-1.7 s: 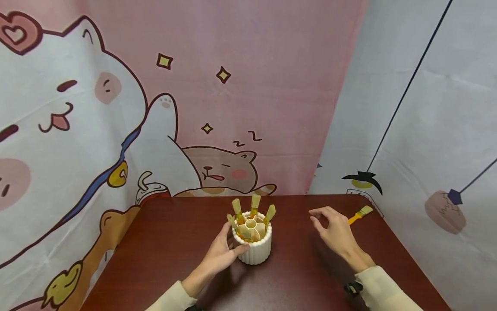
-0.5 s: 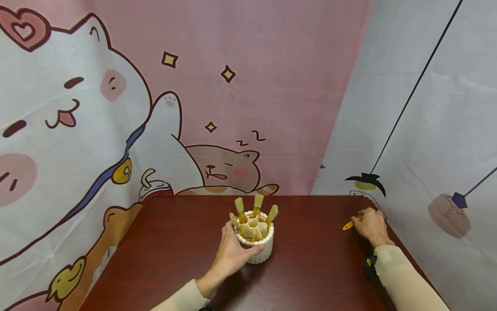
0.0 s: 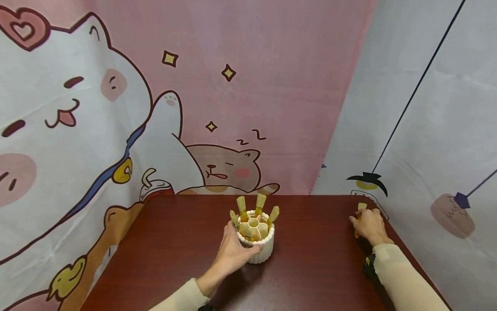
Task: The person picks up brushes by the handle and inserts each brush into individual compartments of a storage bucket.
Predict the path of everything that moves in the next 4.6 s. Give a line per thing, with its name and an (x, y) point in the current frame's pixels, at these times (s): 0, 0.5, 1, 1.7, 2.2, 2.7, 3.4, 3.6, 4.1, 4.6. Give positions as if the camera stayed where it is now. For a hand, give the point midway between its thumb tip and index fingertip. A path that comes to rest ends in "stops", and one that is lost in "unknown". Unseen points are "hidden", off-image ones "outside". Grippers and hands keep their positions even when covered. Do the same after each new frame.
yellow-handled paint brush: (360, 216) (355, 217) (354, 218) (353, 218) (350, 219) (343, 223) (331, 220) (327, 218) (318, 217) (310, 218)
right hand: (362, 216) (358, 220) (360, 217) (359, 217) (356, 215) (345, 215) (336, 212) (332, 211) (324, 213) (314, 215)

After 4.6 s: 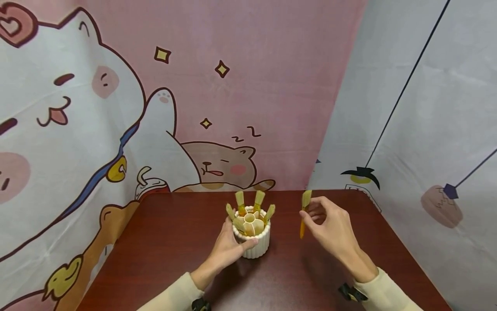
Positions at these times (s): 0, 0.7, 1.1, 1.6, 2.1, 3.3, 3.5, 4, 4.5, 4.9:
yellow-handled paint brush: (304, 213) (291, 213) (282, 212) (272, 212) (264, 218) (260, 228) stops
right hand: (309, 210) (296, 211) (288, 212) (278, 214) (271, 219) (267, 229) (267, 231) stops

